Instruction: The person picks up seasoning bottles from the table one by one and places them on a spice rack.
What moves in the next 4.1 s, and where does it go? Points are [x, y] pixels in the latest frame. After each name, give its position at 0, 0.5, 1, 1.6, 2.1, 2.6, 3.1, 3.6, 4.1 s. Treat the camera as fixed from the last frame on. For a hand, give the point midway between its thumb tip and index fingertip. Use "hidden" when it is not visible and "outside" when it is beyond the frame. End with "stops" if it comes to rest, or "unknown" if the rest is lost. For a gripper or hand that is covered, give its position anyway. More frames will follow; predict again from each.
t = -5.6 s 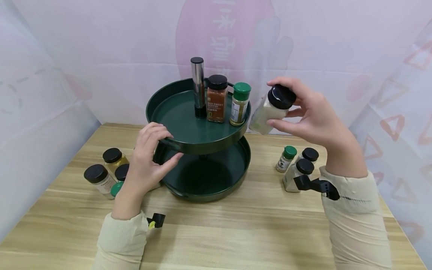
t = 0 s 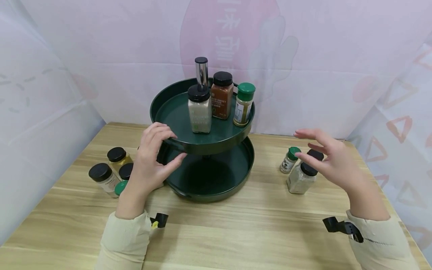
black-lidded jar of speckled seasoning: [301, 178] [301, 178] [301, 178] [301, 178] [302, 179] [300, 177] [295, 176] [293, 169] [290, 162]
right hand: [291, 146] [298, 164] [301, 169] [300, 172] [298, 173] [295, 170] [289, 169] [289, 164] [287, 158]

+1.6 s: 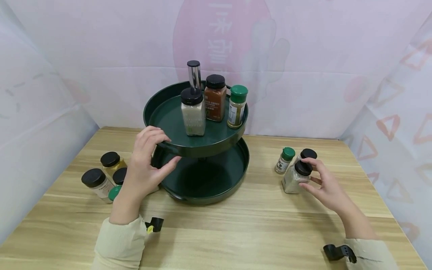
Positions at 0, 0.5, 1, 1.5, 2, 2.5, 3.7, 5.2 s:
black-lidded jar of speckled seasoning: [296, 178] [296, 179] [294, 177] [289, 176] [287, 169] [284, 163] [266, 121] hidden
right hand: [295, 172] [292, 173] [290, 170] [284, 169] [283, 164] [281, 158] [266, 114] unknown

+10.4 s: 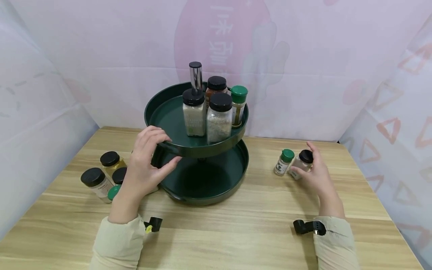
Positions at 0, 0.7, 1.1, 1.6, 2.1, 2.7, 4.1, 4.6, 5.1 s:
black-lidded jar of white powder: [301, 164] [301, 165] [300, 165] [301, 164] [305, 161] [311, 158] [281, 147] [264, 146] [266, 148]
right hand: [294, 154] [295, 160] [293, 162] [292, 161] [296, 157] [301, 152] [272, 142] [260, 141] [257, 140]

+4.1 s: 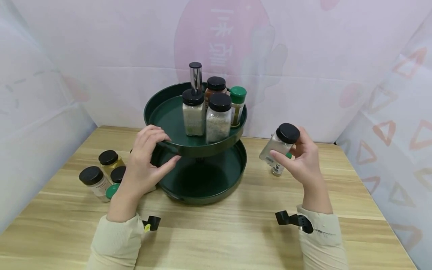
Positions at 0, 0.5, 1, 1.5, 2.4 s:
black-lidded jar of white powder: [279, 146] [267, 143] [264, 143] [266, 144] hidden
right hand: [270, 142] [258, 141] stops

